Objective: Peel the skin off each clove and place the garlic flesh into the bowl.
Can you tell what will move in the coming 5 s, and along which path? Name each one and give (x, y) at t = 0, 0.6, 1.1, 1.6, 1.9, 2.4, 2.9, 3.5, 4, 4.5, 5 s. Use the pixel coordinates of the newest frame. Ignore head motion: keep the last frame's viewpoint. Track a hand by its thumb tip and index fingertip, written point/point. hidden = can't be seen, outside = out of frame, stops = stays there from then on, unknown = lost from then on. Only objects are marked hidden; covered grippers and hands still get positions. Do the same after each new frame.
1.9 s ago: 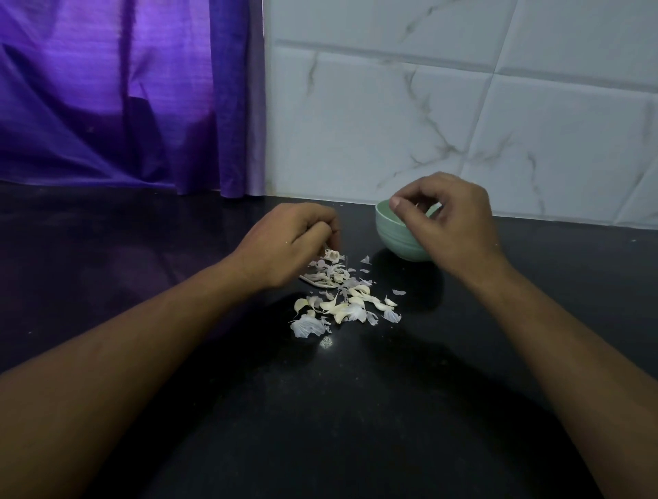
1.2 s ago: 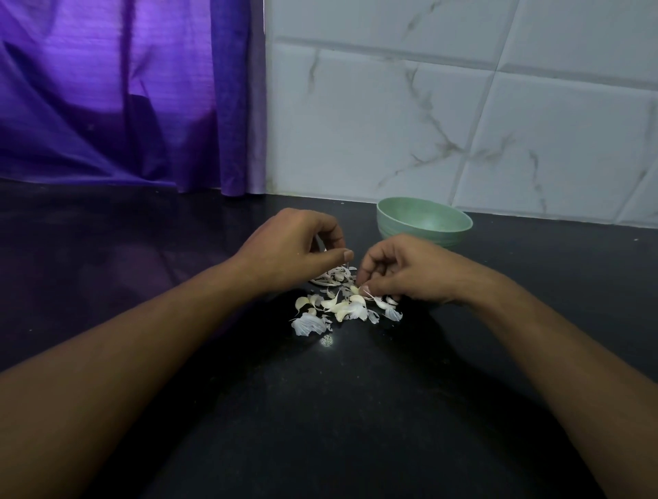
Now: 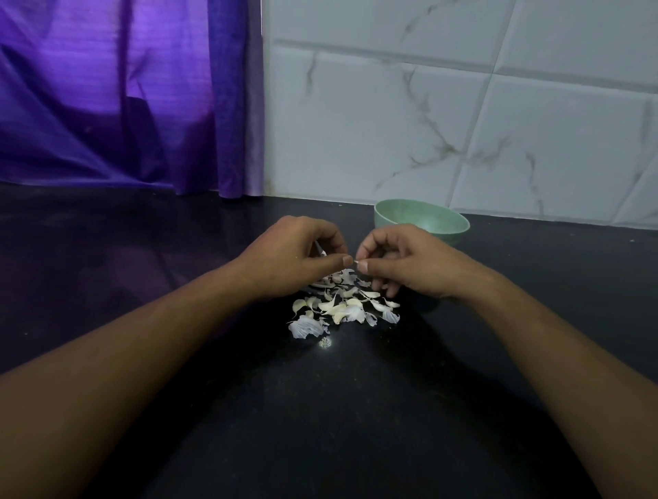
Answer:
small garlic clove: (357, 262) (350, 245) (356, 248) (351, 233) (336, 213) (334, 223) (339, 230) (347, 228) (346, 232) (351, 235) (353, 210)
left hand: (353, 260)/(344, 259) (349, 250)/(345, 244) (349, 251)/(352, 252) (346, 239)/(346, 240) (344, 219)/(340, 221) (335, 220)/(339, 218) (341, 228)/(338, 228) (341, 232)/(341, 232) (344, 238)/(341, 231) (348, 240)/(346, 233) (349, 218)/(350, 214)
right hand: (358, 267)/(359, 265) (351, 246)/(353, 244) (358, 256)/(359, 254) (351, 239)/(352, 239) (347, 259)/(349, 254) (361, 253)/(357, 246) (348, 248)/(349, 239) (351, 236)/(349, 233) (352, 240)/(349, 241) (355, 244)/(353, 245) (349, 252)/(350, 253)

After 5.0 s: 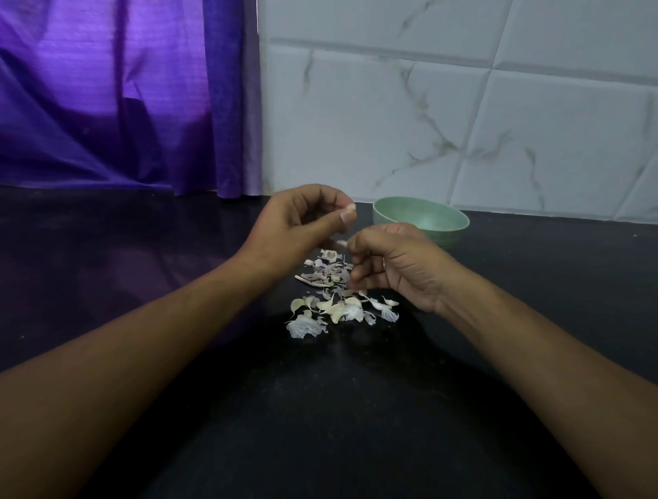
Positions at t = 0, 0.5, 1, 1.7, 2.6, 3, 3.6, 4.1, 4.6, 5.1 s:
small garlic clove: (351, 208) (332, 208) (343, 222) (351, 221) (345, 223) (345, 222) (345, 231) (347, 231) (348, 231) (343, 237)
left hand: (346, 216)/(348, 212) (328, 215)/(330, 212) (340, 233)/(338, 225) (344, 222)/(344, 231) (341, 223)/(338, 234) (338, 225)/(336, 235) (337, 230)/(325, 238) (341, 231)/(338, 235) (343, 235)/(341, 233) (339, 240)/(337, 241)
right hand: (347, 250)/(348, 251) (362, 241)/(365, 245) (352, 236)/(356, 224) (354, 230)/(355, 223) (348, 234)/(347, 229) (353, 224)/(351, 219) (352, 238)/(349, 232) (352, 240)/(351, 233) (353, 240)/(355, 234) (349, 243)/(351, 239)

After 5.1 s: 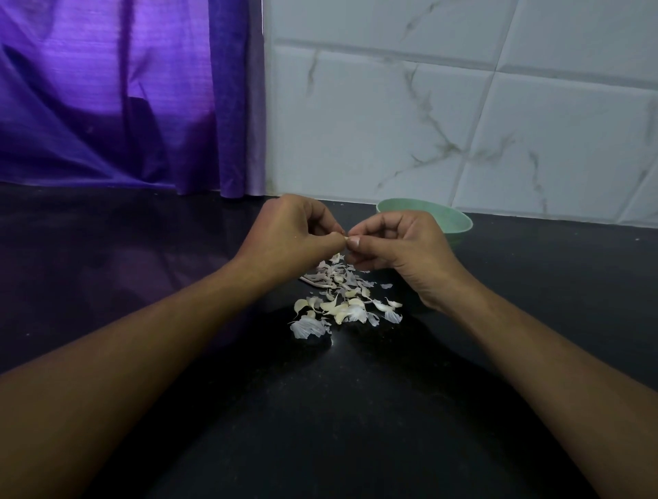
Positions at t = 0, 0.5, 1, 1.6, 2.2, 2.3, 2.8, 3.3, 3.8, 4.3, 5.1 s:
small garlic clove: (347, 238) (351, 229) (351, 226) (349, 234) (352, 232) (355, 224) (359, 226) (353, 231) (354, 223) (427, 197) hidden
left hand: (343, 241)/(341, 242) (345, 240)/(347, 250) (338, 229)/(334, 239) (342, 233)/(343, 242) (347, 234)/(346, 247) (341, 238)/(336, 249) (339, 240)/(323, 246) (351, 230)/(345, 234) (342, 223)/(332, 227) (344, 244)/(325, 242) (332, 276)/(333, 271)
right hand: (352, 244)/(354, 240) (354, 236)/(352, 232) (361, 231)/(351, 227) (354, 241)/(347, 231) (350, 240)/(343, 231) (355, 232)/(347, 224) (357, 232)/(359, 226) (356, 235)/(356, 231) (361, 227)/(364, 221) (435, 196)/(433, 198) (354, 284)/(353, 275)

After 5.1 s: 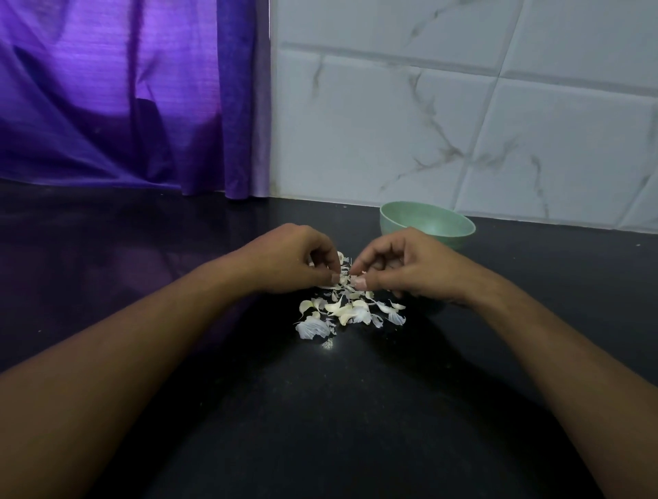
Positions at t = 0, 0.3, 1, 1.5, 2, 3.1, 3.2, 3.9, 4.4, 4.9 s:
small garlic clove: hidden hidden (349, 272) (350, 257) (352, 250) (355, 234) stops
left hand: (336, 278)/(337, 273) (332, 283)/(338, 280) (345, 263)/(336, 267) (350, 248)/(340, 251) (349, 251)/(342, 249) (351, 237)/(348, 234) stops
right hand: (358, 286)/(357, 277) (359, 300)/(354, 294) (352, 272)/(356, 277) (354, 266)/(351, 256) (352, 259)/(352, 253) (354, 247)/(355, 235) stops

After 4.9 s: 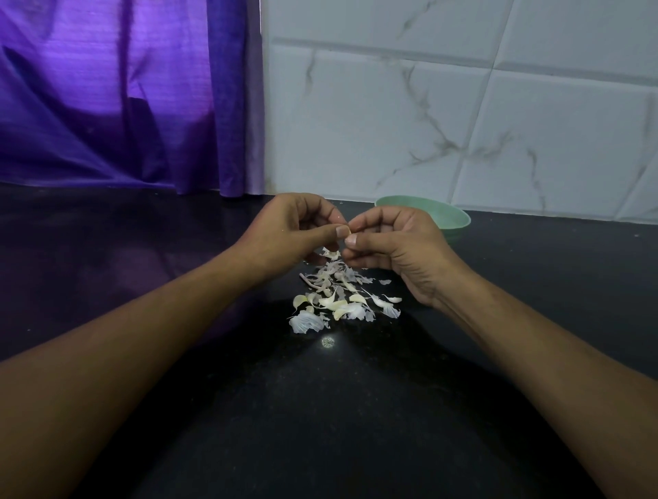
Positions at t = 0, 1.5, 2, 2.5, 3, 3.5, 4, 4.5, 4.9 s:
small garlic clove: (349, 230) (349, 222) (346, 225) (346, 234) (350, 226) (361, 213) (349, 224) stops
right hand: (347, 245)/(351, 231) (351, 227)/(347, 224) (351, 238)/(347, 227) (352, 245)/(346, 235) (350, 238)/(349, 223) (355, 223)/(366, 214) (352, 229)/(359, 220) (350, 229)/(355, 226) (348, 236)/(349, 228)

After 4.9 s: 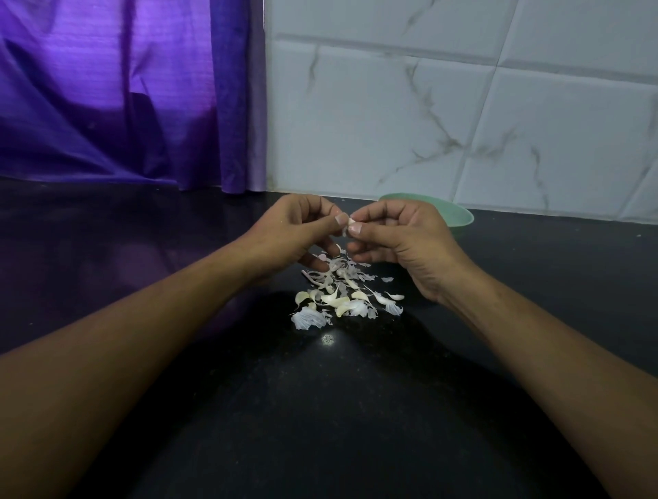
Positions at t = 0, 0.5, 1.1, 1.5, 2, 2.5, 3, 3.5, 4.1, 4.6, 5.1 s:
small garlic clove: (350, 220) (353, 208) (354, 213) (353, 219) (350, 208) (358, 201) (356, 214) (357, 221) (354, 221) (355, 224) (361, 218)
left hand: (345, 220)/(344, 227) (349, 208)/(351, 223) (348, 212)/(346, 219) (351, 224)/(347, 226) (344, 211)/(344, 218) (357, 230)/(351, 232) (334, 241)/(342, 236) (330, 240)/(342, 238) (348, 245)/(323, 240) (337, 246)/(332, 239) (330, 243)/(335, 240)
right hand: (351, 233)/(352, 225) (353, 219)/(344, 219) (357, 217)/(352, 214) (358, 227)/(349, 221) (349, 216)/(348, 210) (358, 207)/(362, 201) (358, 217)/(357, 215) (358, 221)/(353, 221) (357, 221)/(353, 225) (359, 227)/(356, 225) (366, 219)/(363, 217)

